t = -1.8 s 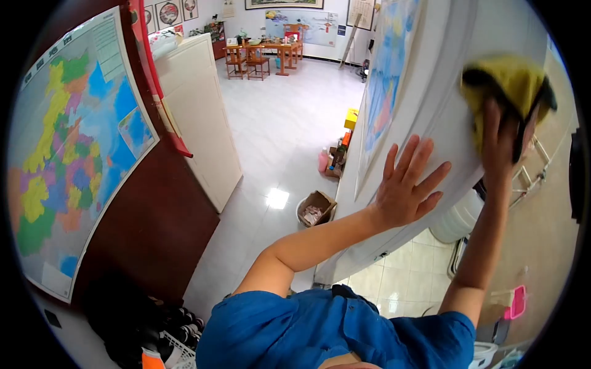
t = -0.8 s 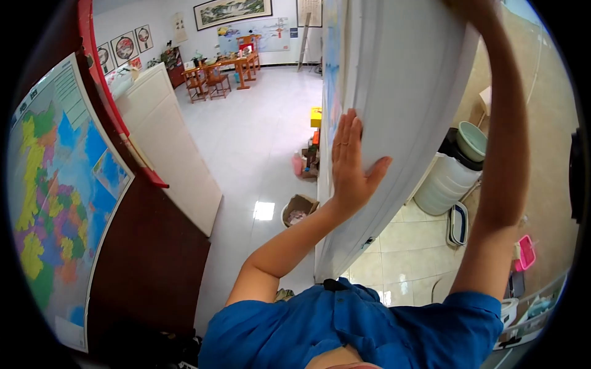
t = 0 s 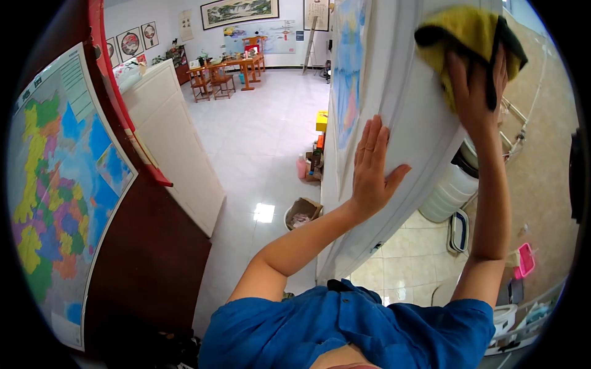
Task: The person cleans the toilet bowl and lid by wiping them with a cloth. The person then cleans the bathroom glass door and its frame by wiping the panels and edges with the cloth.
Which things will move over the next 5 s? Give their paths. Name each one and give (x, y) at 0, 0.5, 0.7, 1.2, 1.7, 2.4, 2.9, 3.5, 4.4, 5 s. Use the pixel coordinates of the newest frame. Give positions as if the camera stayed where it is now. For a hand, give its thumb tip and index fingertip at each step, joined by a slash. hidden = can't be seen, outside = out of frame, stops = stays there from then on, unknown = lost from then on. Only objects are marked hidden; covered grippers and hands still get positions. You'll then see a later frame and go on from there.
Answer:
yellow and dark gray cleaning cloth: (469, 44) outside (454, 71) outside (423, 81) (354, 218) (391, 76) (352, 225) (377, 203) (370, 212)
right hand: (448, 58)/(469, 49) outside (440, 98)/(454, 77) unknown

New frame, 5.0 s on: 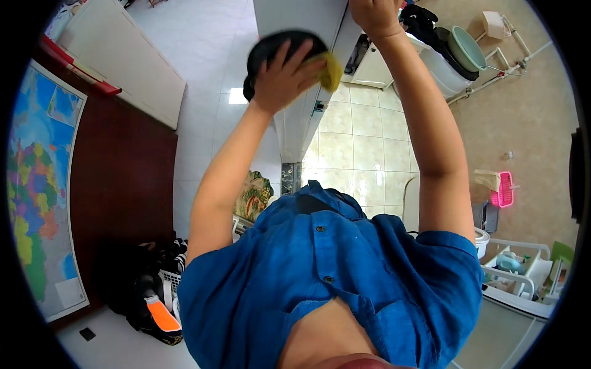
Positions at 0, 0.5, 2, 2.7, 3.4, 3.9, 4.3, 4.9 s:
yellow and dark gray cleaning cloth: (291, 57) (303, 92) (369, 5) hidden (324, 94) (332, 94) (332, 98) (315, 132)
left hand: (313, 77)/(318, 59) (314, 101)/(333, 95) outside outside outside outside outside outside
right hand: outside (393, 40)/(395, 16) outside unknown

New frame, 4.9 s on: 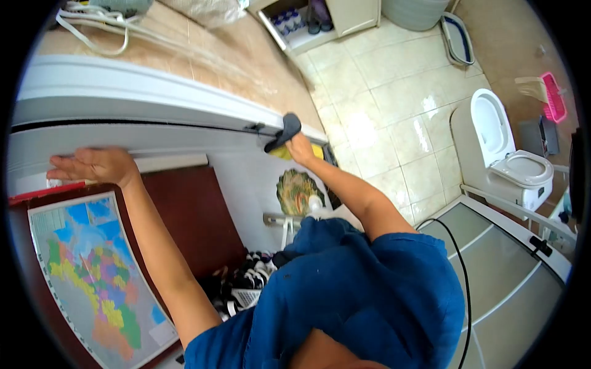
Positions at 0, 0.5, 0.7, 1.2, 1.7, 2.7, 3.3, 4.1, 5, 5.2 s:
yellow and dark gray cleaning cloth: (288, 137) (287, 138) (291, 139) (277, 147) (296, 178) (227, 148) (176, 183) (230, 152) (239, 154) (258, 151)
left hand: (78, 150)/(55, 154) (86, 145)/(62, 148) (91, 143)/(69, 143) (102, 149)/(84, 138) (107, 138)/(89, 132) (164, 178)/(150, 163) (170, 183)/(175, 172) (231, 150)/(223, 139) (243, 155)/(236, 150) (261, 151)/(257, 147)
right hand: (284, 141)/(284, 131) (282, 139)/(284, 129) (281, 140)/(284, 130) (260, 146)/(272, 135) (302, 165)/(299, 164) (237, 154)/(227, 151) (150, 181)/(128, 179) (105, 168)/(82, 146) (125, 159)/(94, 151) (170, 146)/(151, 137)

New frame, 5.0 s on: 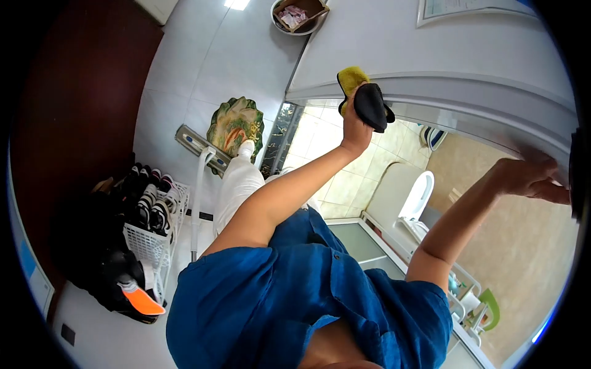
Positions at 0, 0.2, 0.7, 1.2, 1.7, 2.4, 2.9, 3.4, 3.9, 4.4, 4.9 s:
yellow and dark gray cleaning cloth: (364, 98) (342, 96) (326, 98) (315, 99) (330, 100) (294, 102) (290, 101) (298, 98) (286, 98) (295, 98) (285, 101)
left hand: (371, 107)/(361, 88) (350, 103)/(343, 91) (330, 101)/(329, 96) (319, 101)/(318, 98) (336, 107)/(328, 95) (296, 100)/(294, 96) (288, 97)/(292, 97) (307, 101)/(299, 95) (284, 96)/(285, 94) (305, 100)/(297, 93) (289, 100)/(285, 95)
right hand: (551, 154)/(573, 189) (503, 138)/(535, 169) (483, 132)/(521, 158) (480, 127)/(516, 145) (426, 119)/(455, 130) (411, 123)/(440, 135) (403, 118)/(434, 126) (401, 94)/(399, 110) (408, 95)/(417, 113) (404, 92)/(397, 109) (406, 93)/(404, 112)

